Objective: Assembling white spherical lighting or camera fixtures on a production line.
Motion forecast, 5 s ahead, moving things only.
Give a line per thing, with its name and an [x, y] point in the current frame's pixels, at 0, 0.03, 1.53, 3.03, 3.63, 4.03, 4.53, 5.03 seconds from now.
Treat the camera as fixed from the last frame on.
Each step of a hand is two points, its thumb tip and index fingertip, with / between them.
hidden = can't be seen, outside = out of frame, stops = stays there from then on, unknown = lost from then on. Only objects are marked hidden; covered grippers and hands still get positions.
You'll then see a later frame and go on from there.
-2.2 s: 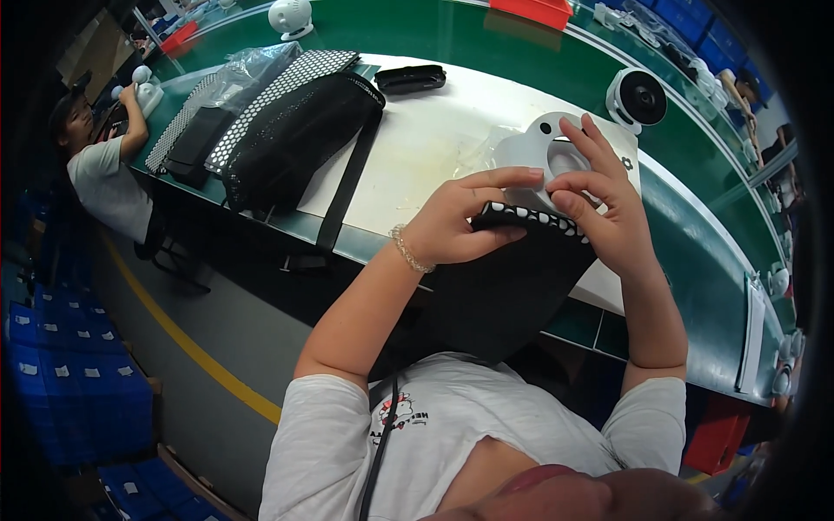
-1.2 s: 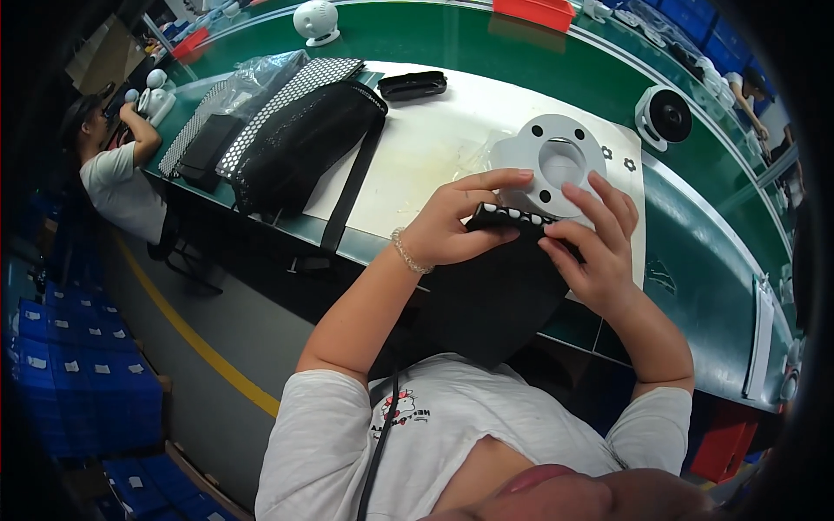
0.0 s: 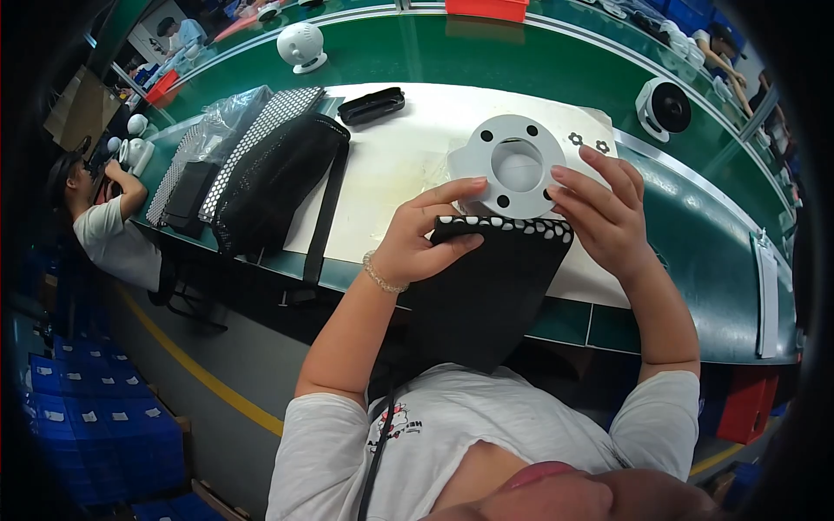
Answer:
black sheet of adhesive pads: [493, 281] [493, 282] [489, 294] [377, 284] [398, 277] stops
white spherical fixture with ring base: [511, 165] [513, 166] [509, 162] [709, 114] stops
white spherical fixture with ring base: [663, 108] [663, 108] [663, 108] [663, 108] [728, 111] [595, 65] [525, 120] [527, 126]
left hand: [473, 241]/[472, 227] [474, 241]/[472, 227] [479, 274]/[467, 261] [335, 271]/[321, 263] [357, 249]/[343, 247] [368, 256]/[351, 250] stops
right hand: [564, 206]/[558, 193] [564, 205]/[557, 193] [562, 149]/[552, 139] [694, 167]/[702, 169] [714, 145]/[716, 148] [685, 92]/[628, 64] [633, 165]/[569, 91] [662, 198]/[586, 92]

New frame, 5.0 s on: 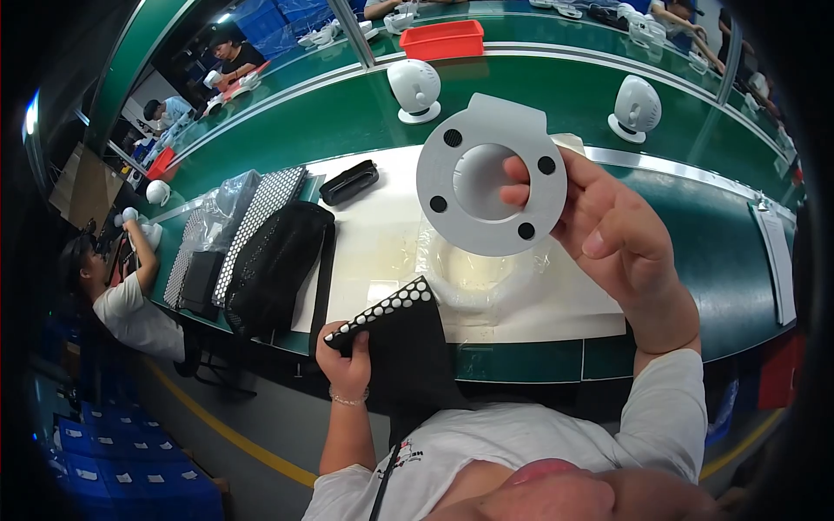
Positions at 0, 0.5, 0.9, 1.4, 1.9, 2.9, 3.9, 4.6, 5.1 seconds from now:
black sheet of adhesive pads: [401, 345] [402, 344] [404, 343] [405, 344] [410, 350] [416, 351] [399, 348] [415, 349] [428, 376]
white spherical fixture with ring base: [493, 177] [496, 174] [499, 173] [492, 177] [117, 411] [622, 130] [638, 100] [666, 176] [666, 176]
white spherical fixture with ring base: [414, 89] [414, 89] [414, 89] [414, 89] [414, 89] [414, 89] [414, 89] [547, 71] [442, 186]
left hand: [365, 330]/[351, 328] [365, 330]/[352, 327] [366, 330]/[352, 327] [369, 328]/[355, 325] [380, 326]/[362, 323] [384, 331]/[364, 325] [360, 337]/[346, 330] [381, 334]/[363, 331] [399, 375]/[382, 372]
right hand: [609, 250]/[520, 151] [612, 245]/[524, 150] [612, 240]/[527, 148] [606, 231]/[527, 145] [579, 108]/[539, 111] [601, 122]/[627, 105] [597, 141]/[604, 126] [560, 106]/[564, 91] [549, 94]/[537, 69]

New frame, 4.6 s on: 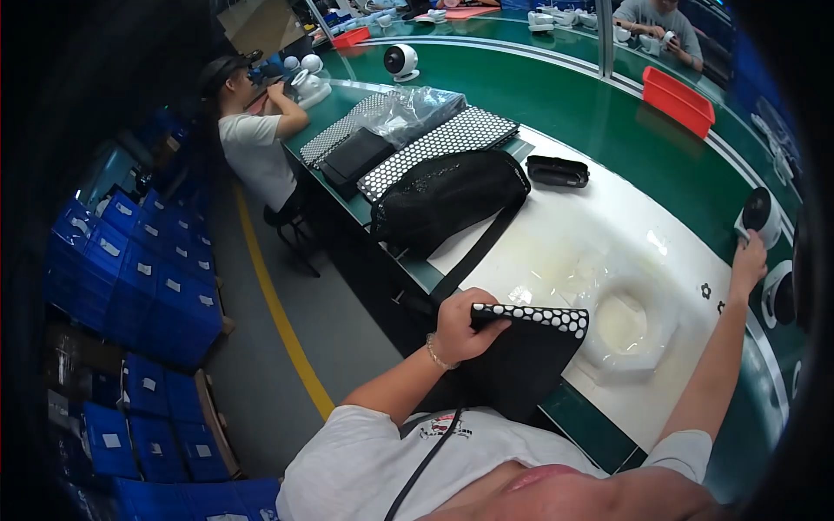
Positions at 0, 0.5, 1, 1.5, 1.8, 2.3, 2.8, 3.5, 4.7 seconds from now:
black sheet of adhesive pads: [524, 354] [527, 389] [553, 411] [571, 383] [566, 375] [561, 384] [562, 394] [572, 401] [571, 400]
white spherical fixture with ring base: [760, 218] [700, 275] [648, 325] [643, 310] stops
left hand: [506, 320]/[495, 308] [503, 370]/[495, 358] [525, 392]/[521, 378] [551, 362]/[548, 300] [546, 340]/[545, 320] [550, 349]/[549, 335] [556, 365]/[553, 355] [566, 378]/[565, 361] [568, 380]/[567, 367]
right hand: [737, 240]/[748, 231] [756, 243]/[759, 214] [662, 292]/[675, 265] [621, 371]/[637, 329] [624, 356]/[653, 309] [624, 363]/[636, 349] [646, 359]/[674, 327] [687, 305]/[688, 265] [666, 315]/[657, 281]

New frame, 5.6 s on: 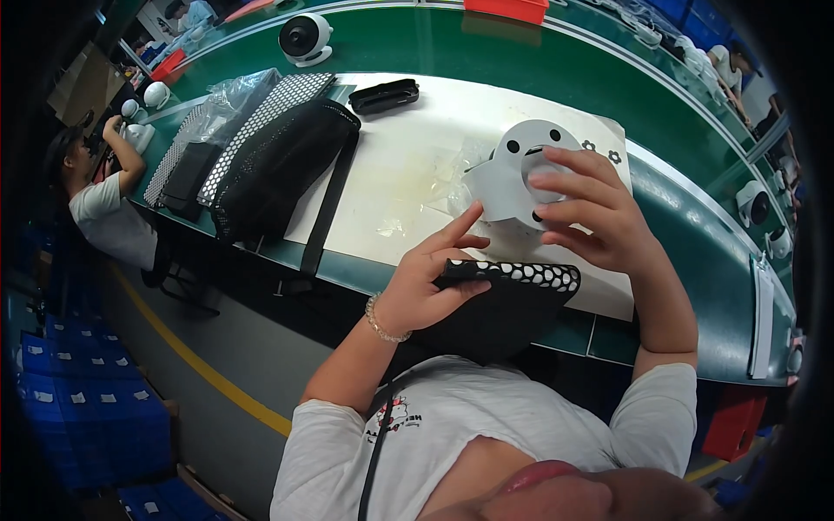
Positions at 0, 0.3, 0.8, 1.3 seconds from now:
right hand: [549, 239]/[549, 213] [539, 249]/[534, 211] [559, 232]/[558, 221] [579, 218]/[584, 203]

